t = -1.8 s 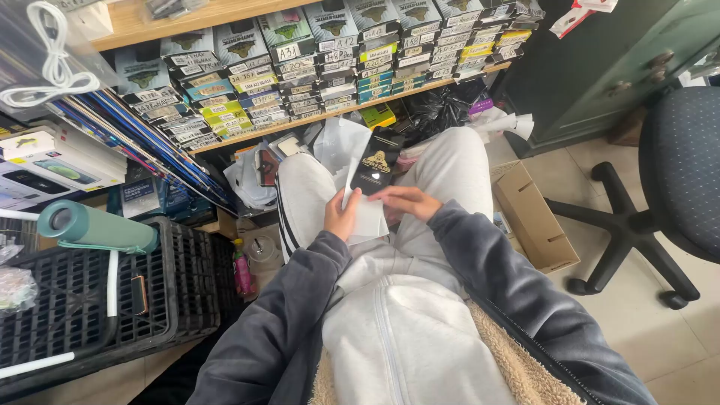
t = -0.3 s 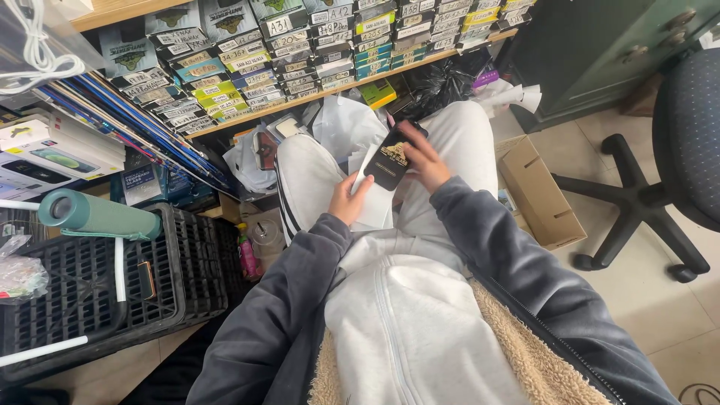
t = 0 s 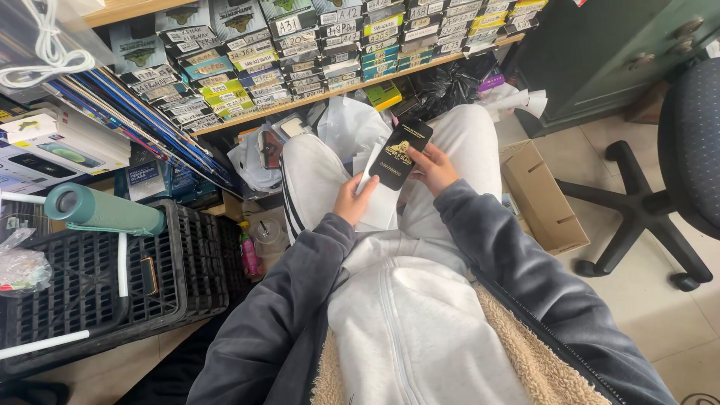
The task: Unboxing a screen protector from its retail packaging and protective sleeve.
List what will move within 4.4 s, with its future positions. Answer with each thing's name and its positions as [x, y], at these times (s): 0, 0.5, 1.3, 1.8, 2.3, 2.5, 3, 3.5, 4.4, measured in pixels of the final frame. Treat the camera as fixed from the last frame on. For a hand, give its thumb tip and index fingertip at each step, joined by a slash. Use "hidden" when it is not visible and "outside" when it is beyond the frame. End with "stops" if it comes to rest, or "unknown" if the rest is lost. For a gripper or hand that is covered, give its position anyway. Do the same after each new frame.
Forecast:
black screen protector with gold logo: [401, 154] [394, 164] [408, 140] [392, 153] hidden hidden hidden hidden hidden
white protective sleeve: [377, 189] [380, 213] [385, 196] [381, 197] [415, 156] [509, 116] [496, 248] [491, 245] hidden
stack of white sleeves: [378, 206] [369, 200] [366, 176] [365, 184] [368, 194] [371, 194] [369, 198] [373, 198] [371, 193]
left hand: [384, 177]/[384, 177] [387, 172]/[381, 173] [383, 176]/[383, 179] [385, 175]/[376, 176] [366, 173]/[375, 172] [366, 180]/[378, 180] [367, 183]/[378, 180] [372, 181]/[381, 178] [370, 174]/[380, 172]
right hand: [407, 148]/[408, 141] [398, 159]/[396, 150] [412, 143]/[418, 138] [397, 163]/[399, 142] [440, 132]/[445, 115] [550, 124]/[557, 111] [516, 233]/[517, 233] [499, 233]/[505, 232] outside

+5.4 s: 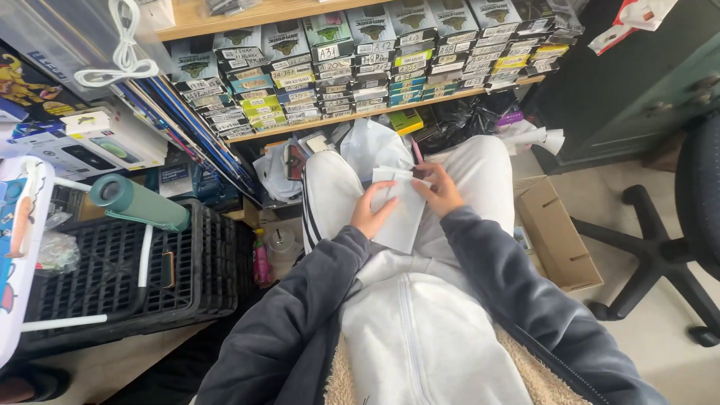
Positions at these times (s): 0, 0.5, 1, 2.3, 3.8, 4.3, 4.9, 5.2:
black screen protector with gold logo: hidden hidden [432, 168] [407, 174] stops
white protective sleeve: [402, 214] [403, 202] [407, 205] [387, 187] [391, 199] [393, 208] [394, 213] [394, 215]
stack of white sleeves: [389, 206] [388, 204] [393, 207] [395, 217] stops
left hand: [398, 198]/[395, 182] [398, 195]/[386, 192] [414, 202]/[405, 210] [397, 188]/[396, 203] [394, 195]/[394, 204] stops
right hand: [414, 183]/[418, 167] [428, 168]/[425, 174] [441, 161]/[440, 164] [407, 186]/[398, 169] [411, 178]/[403, 163] [405, 195]/[394, 184] [408, 188]/[398, 176] [419, 172]/[421, 151]

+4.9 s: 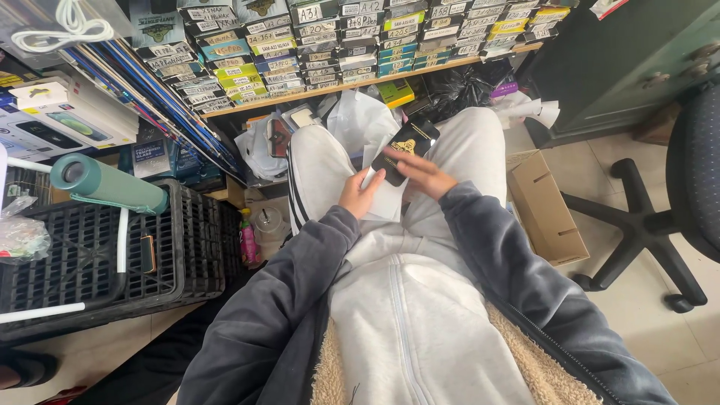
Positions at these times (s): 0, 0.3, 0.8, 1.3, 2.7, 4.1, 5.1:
black screen protector with gold logo: [405, 147] [402, 148] [400, 145] [389, 138] [405, 150] [402, 147] [387, 137]
white protective sleeve: [382, 189] [382, 191] [381, 191] [366, 158] [382, 192] [384, 188] [369, 178]
left hand: [386, 172]/[386, 182] [387, 169]/[387, 179] [384, 167]/[385, 177] [376, 161]/[379, 167] [391, 171]/[391, 178] [391, 168]/[391, 177] [377, 161]/[380, 167]
right hand: [397, 163]/[387, 150] [409, 145]/[411, 123] [423, 135]/[431, 113] [391, 183]/[378, 177] [391, 184]/[377, 160] [421, 137]/[430, 114] [389, 184]/[375, 163]

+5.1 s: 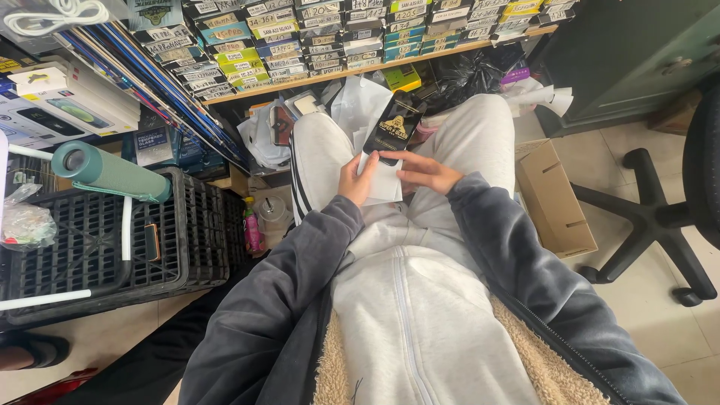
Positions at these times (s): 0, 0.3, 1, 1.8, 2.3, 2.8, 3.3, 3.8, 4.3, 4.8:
black screen protector with gold logo: [394, 127] [394, 128] [408, 138] [413, 138] [411, 147] [450, 114] [435, 117] [421, 128] [415, 127] hidden
white protective sleeve: [375, 169] [375, 168] [390, 179] [391, 183] [395, 199] [400, 181] [398, 180] [398, 181] [399, 180] [421, 148]
stack of white sleeves: [384, 185] [384, 185] [389, 190] [387, 190] [383, 182] [378, 161] [377, 159] [378, 157] [378, 159] [381, 175]
left hand: [383, 151]/[385, 158] [383, 152]/[386, 157] [396, 160]/[394, 171] [401, 162]/[398, 173] [398, 155]/[395, 158] [392, 163]/[387, 164] [391, 162]/[387, 164] [394, 161]/[388, 162] [393, 160]/[387, 159] [383, 156]/[387, 155]
right hand: [395, 175]/[381, 154] [398, 165]/[386, 165] [409, 148]/[407, 118] [419, 135]/[425, 119] [413, 140]/[413, 126] [460, 115]/[464, 109] [444, 119]/[447, 111] [423, 132]/[426, 115] [417, 143]/[425, 114] [444, 126]/[451, 100]

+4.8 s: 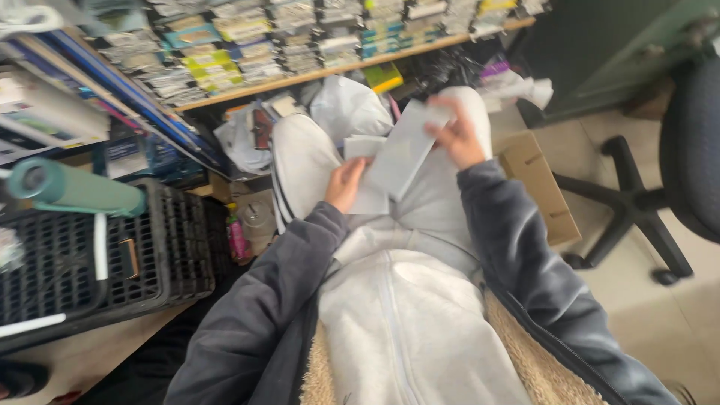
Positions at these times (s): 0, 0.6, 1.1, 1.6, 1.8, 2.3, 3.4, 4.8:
black screen protector with gold logo: hidden hidden hidden hidden hidden hidden [428, 125] [394, 135]
white protective sleeve: [405, 150] [495, 241] hidden hidden hidden hidden hidden hidden
white protective sleeve: hidden hidden hidden [382, 176] [383, 173] [387, 173] [389, 177] [376, 189]
stack of white sleeves: [366, 178] [365, 181] [367, 178] [373, 174] [369, 172] [368, 167] [372, 163] [373, 196]
left hand: [367, 159]/[371, 156] [365, 175]/[375, 168] [363, 172]/[374, 164] [380, 171]/[380, 157] [375, 165]/[371, 147] [379, 166]/[370, 162] [389, 173]/[381, 171] [374, 165]/[376, 166]
right hand: [427, 125]/[433, 100] [525, 218]/[528, 217] [496, 218]/[501, 217] [398, 135]/[405, 123] [400, 146]/[403, 129] [412, 133]/[410, 139] [446, 107]/[444, 109] [381, 171]/[368, 156]

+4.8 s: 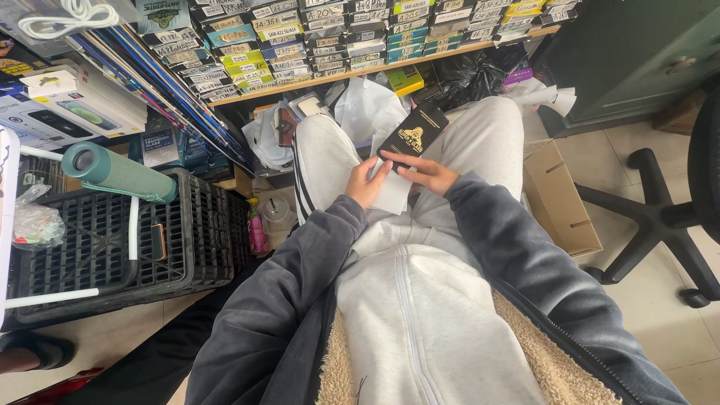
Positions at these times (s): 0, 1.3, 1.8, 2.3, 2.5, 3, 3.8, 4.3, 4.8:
black screen protector with gold logo: [413, 135] [411, 139] [413, 143] [407, 139] [403, 136] [395, 124] [412, 135] stops
white protective sleeve: [393, 187] [394, 181] [398, 184] [391, 180] [390, 180] [381, 170] [394, 183] stops
left hand: [392, 163]/[393, 165] [395, 162]/[390, 160] [394, 164]/[394, 166] [390, 164]/[389, 164] [386, 158]/[380, 155] [379, 154]/[377, 152] [392, 164]/[392, 166] stops
right hand: [399, 169]/[387, 154] [400, 149]/[401, 127] [426, 132]/[441, 106] [424, 130]/[427, 110] [421, 135]/[422, 114] [400, 161]/[387, 161] [402, 155]/[392, 140] [392, 177]/[381, 151] [410, 149]/[411, 117]

